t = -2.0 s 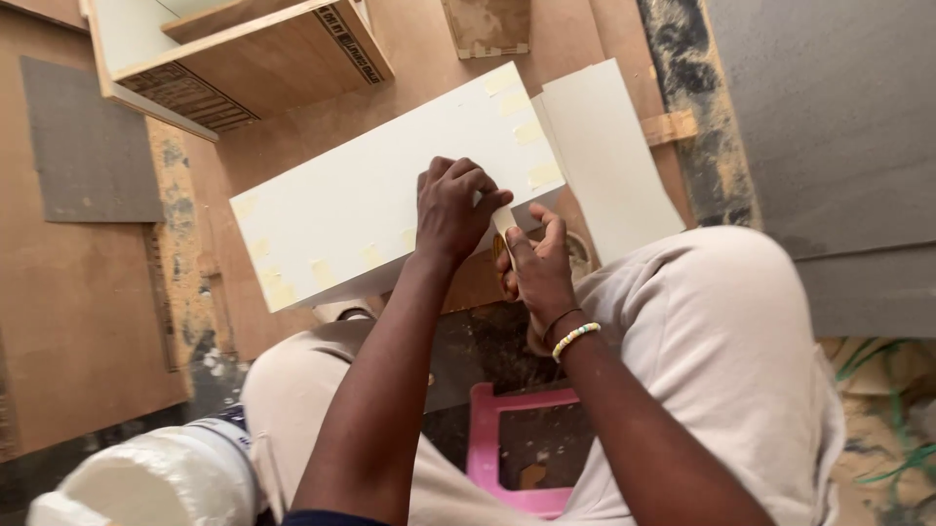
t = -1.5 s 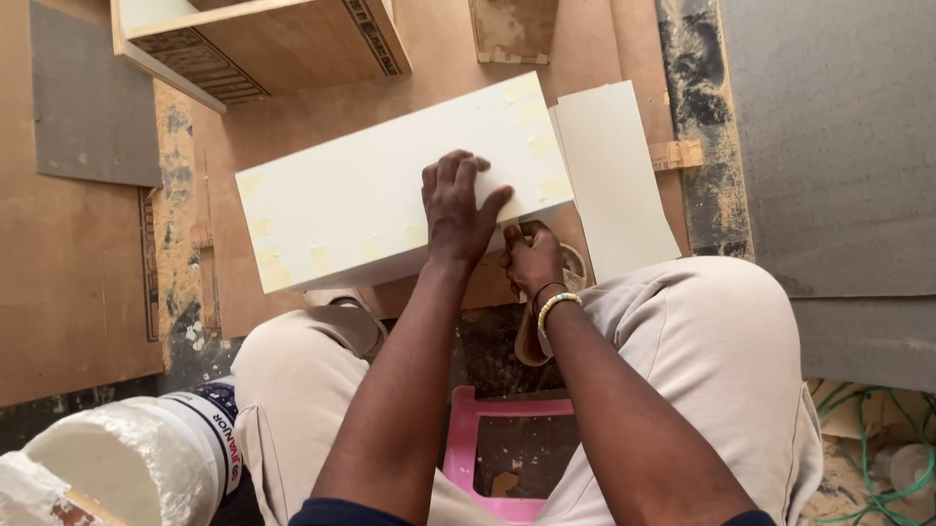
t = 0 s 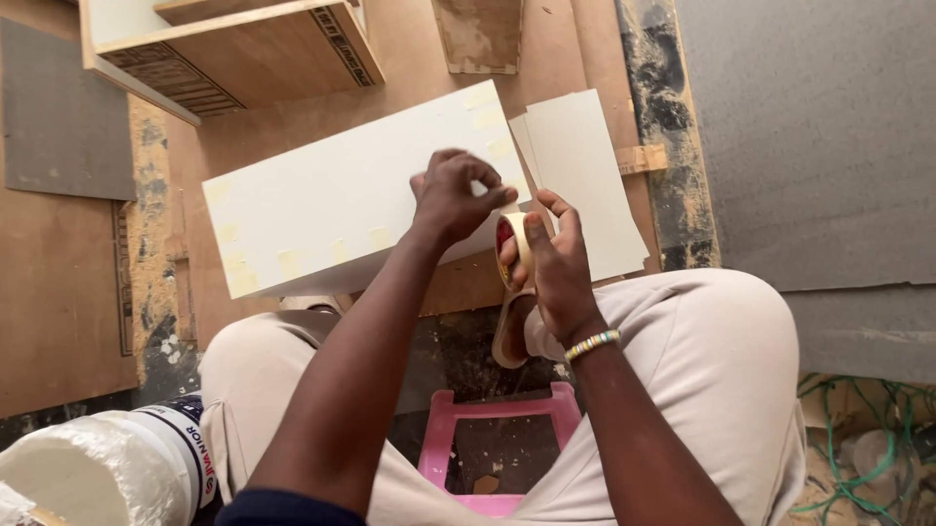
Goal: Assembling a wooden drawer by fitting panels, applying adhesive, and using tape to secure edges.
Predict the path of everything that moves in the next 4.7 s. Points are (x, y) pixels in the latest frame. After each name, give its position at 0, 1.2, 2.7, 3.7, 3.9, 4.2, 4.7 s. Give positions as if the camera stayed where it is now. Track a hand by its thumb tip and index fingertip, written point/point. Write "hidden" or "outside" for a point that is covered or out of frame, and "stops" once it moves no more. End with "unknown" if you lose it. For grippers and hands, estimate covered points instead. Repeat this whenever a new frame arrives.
white laminated wooden drawer: (366, 193) (377, 193) (377, 201) (366, 203) (363, 201) (370, 198) (362, 213)
roll of masking tape: (513, 248) (521, 263) (505, 273) (500, 271) (496, 274) (523, 267) (584, 252)
left hand: (517, 198)/(498, 199) (534, 222)/(515, 166) (504, 238)/(488, 232) (512, 231)/(486, 183) (511, 231)/(481, 180) (508, 226)/(493, 174) (467, 259)/(448, 192)
right hand: (529, 218)/(533, 191) (523, 219)/(531, 212) (501, 245)/(543, 204) (505, 234)/(495, 240) (500, 228)/(496, 231) (479, 319)/(499, 308) (574, 224)/(586, 222)

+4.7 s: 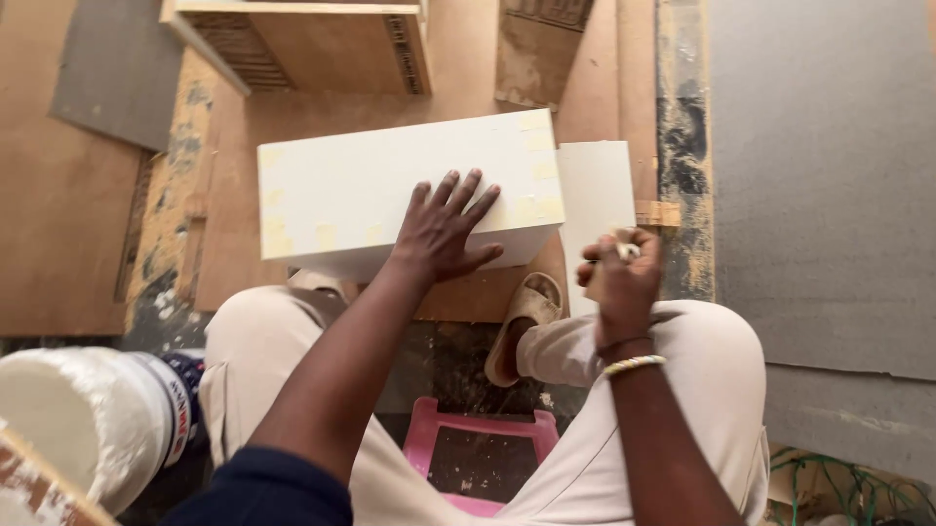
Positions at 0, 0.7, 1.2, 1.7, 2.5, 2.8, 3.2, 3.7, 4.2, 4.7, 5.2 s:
white laminated wooden drawer: (409, 190) (402, 210) (417, 200) (405, 191) (397, 246) (380, 243) (336, 137) (379, 103) (419, 156) (403, 182) (403, 182)
roll of masking tape: (611, 263) (646, 217) (601, 221) (560, 124) hidden hidden hidden (429, 181) (453, 231) (420, 334) (379, 409)
left hand: (498, 252)/(492, 188) (541, 265)/(531, 189) (387, 268)/(337, 213) (336, 262)/(284, 273) (353, 295)/(385, 302) (310, 267)/(336, 264) (206, 294)/(240, 301) (262, 192)/(308, 200) (325, 221)/(320, 214) (371, 299)/(381, 300) (365, 350)/(363, 353)
right hand: (608, 236)/(618, 237) (650, 207)/(669, 178) (593, 232)/(605, 176) (480, 187)/(488, 112) (409, 236)/(426, 215) (407, 226)/(435, 198) (358, 113)/(375, 114) (411, 137)/(420, 132) (446, 192)/(452, 186) (412, 339)/(430, 281) (361, 404)/(367, 330)

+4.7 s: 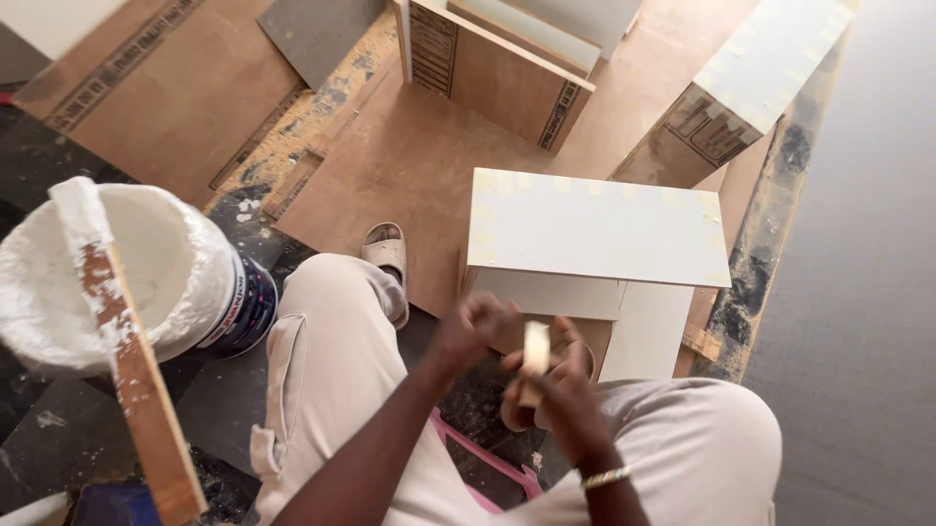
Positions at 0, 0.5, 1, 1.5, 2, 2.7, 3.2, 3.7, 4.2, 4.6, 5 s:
white laminated wooden drawer: (597, 234) (597, 234) (597, 225) (602, 228) (608, 234) (614, 244) (626, 233) (612, 234) (601, 231) stops
roll of masking tape: (534, 362) (503, 409) (470, 331) (469, 339) (479, 340) (564, 341) (532, 317) (516, 345) (513, 333) (504, 331) (508, 372)
left hand: (511, 312)/(503, 317) (505, 353)/(491, 354) (491, 255)/(477, 251) (499, 290)/(499, 248) (499, 267)/(511, 237) (489, 310)/(501, 238) (532, 288)/(518, 282) (544, 273)/(530, 268) (535, 264)/(531, 249) (532, 269)/(552, 242) (523, 260)/(550, 236)
right hand: (532, 363)/(557, 322) (498, 397)/(517, 338) (482, 294)/(484, 297) (479, 302)/(470, 296) (484, 297)/(486, 287) (560, 333)/(573, 311) (536, 314)/(584, 284) (531, 310)/(531, 311) (517, 293)/(512, 297) (517, 299)/(521, 293) (503, 375)/(519, 353)

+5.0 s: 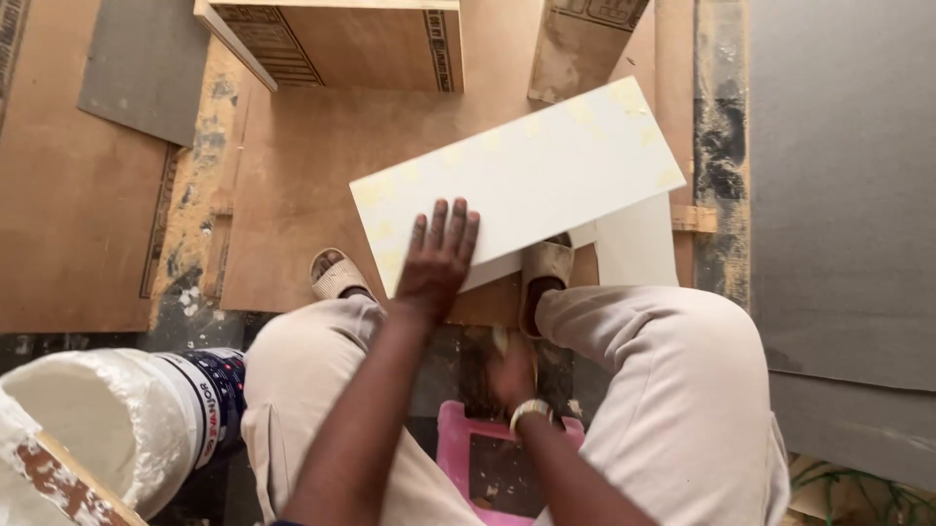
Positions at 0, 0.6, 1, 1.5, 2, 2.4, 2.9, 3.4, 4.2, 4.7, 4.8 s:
white laminated wooden drawer: (519, 187) (528, 179) (540, 182) (535, 188) (531, 193) (518, 207) (518, 224) (523, 229) (524, 217) stops
roll of masking tape: (500, 351) (530, 293) (523, 297) (516, 311) (532, 318) (582, 308) (557, 337) (549, 338) (546, 322) (587, 308) (619, 305)
left hand: (456, 247)/(471, 210) (532, 232)/(513, 235) (525, 218)/(475, 176) (539, 246)/(544, 192) (522, 232)/(547, 196) (490, 240)/(534, 209) (552, 298)/(540, 295) (563, 272)/(548, 262) (564, 259)/(580, 222) (573, 279)/(574, 213) (582, 269)/(570, 233)
right hand: (496, 356)/(504, 328) (540, 263)/(544, 250) (524, 260)/(527, 260) (528, 262)/(523, 257) (540, 318)/(539, 309) (572, 301)/(586, 275) (552, 317)/(608, 263) (553, 303)/(550, 302) (554, 285)/(556, 267) (582, 306)/(610, 281) (621, 299)/(659, 263)

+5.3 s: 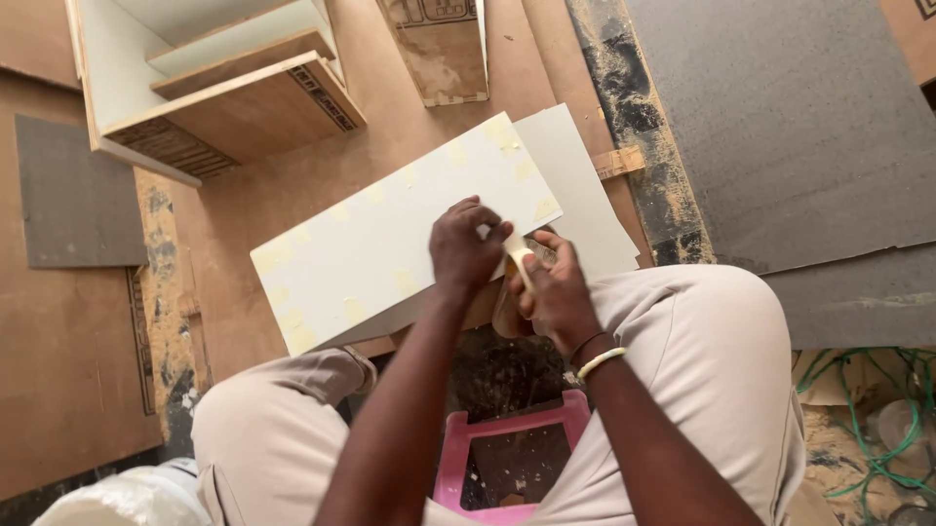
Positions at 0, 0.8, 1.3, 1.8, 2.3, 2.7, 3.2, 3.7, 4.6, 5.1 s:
white laminated wooden drawer: (407, 237) (412, 243) (417, 236) (397, 248) (395, 253) (393, 248) (402, 246) (400, 242) (395, 251) (405, 251)
roll of masking tape: (521, 272) (559, 268) (543, 276) (523, 286) (512, 306) (504, 315) (499, 306) (501, 312) (528, 280) (528, 287)
left hand: (509, 226)/(502, 231) (548, 216)/(540, 201) (561, 202)/(553, 171) (497, 217)/(499, 218) (491, 238)/(486, 246) (480, 246)/(475, 247) (428, 234)/(435, 238) (492, 247)/(489, 203) (517, 239)/(507, 238) (499, 211)/(472, 200)
right hand: (526, 256)/(531, 236) (552, 235)/(547, 246) (548, 254)/(560, 253) (520, 278)/(565, 228) (514, 272)/(522, 263) (500, 285)/(503, 280) (494, 273)/(488, 273) (495, 264)/(493, 255) (531, 265)/(537, 243) (530, 264)/(528, 257)

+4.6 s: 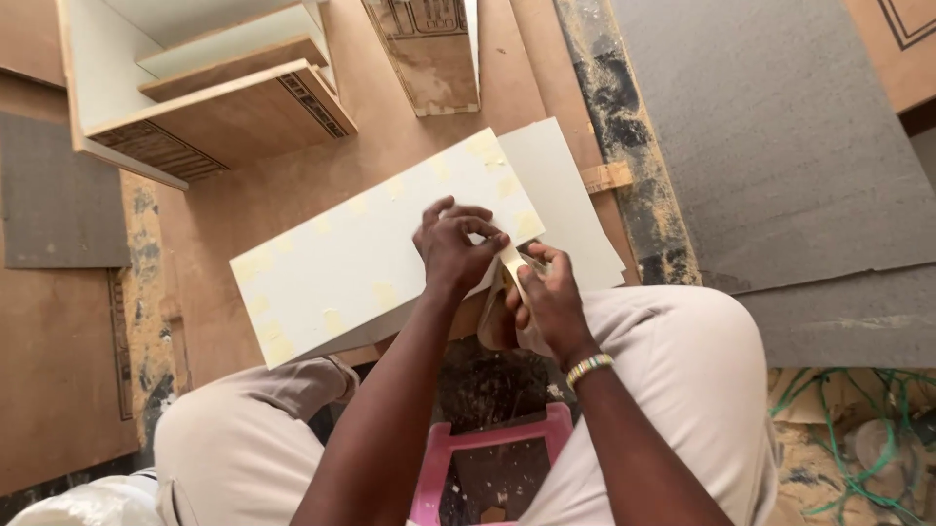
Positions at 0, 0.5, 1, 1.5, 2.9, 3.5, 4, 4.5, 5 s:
white laminated wooden drawer: (388, 248) (397, 249) (392, 249) (392, 247) (412, 268) (423, 297) (451, 343) (468, 323) (469, 331)
roll of masking tape: (518, 283) (518, 290) (513, 304) (508, 318) (624, 207) (581, 219) (606, 288) hidden hidden
left hand: (509, 242)/(498, 241) (492, 214)/(466, 202) (524, 244)/(512, 200) (506, 238)/(515, 192) (309, 317)/(260, 322) (313, 367)/(307, 363) (308, 411)/(364, 414) (351, 385)/(383, 387) (360, 346)/(384, 351)
right hand: (521, 268)/(529, 248) (521, 268)/(520, 261) (520, 264)/(511, 259) (528, 289)/(527, 279) (526, 229)/(572, 182) (513, 268)/(544, 228) (568, 263)/(577, 280) (596, 224)/(583, 268) (521, 241)/(545, 257)

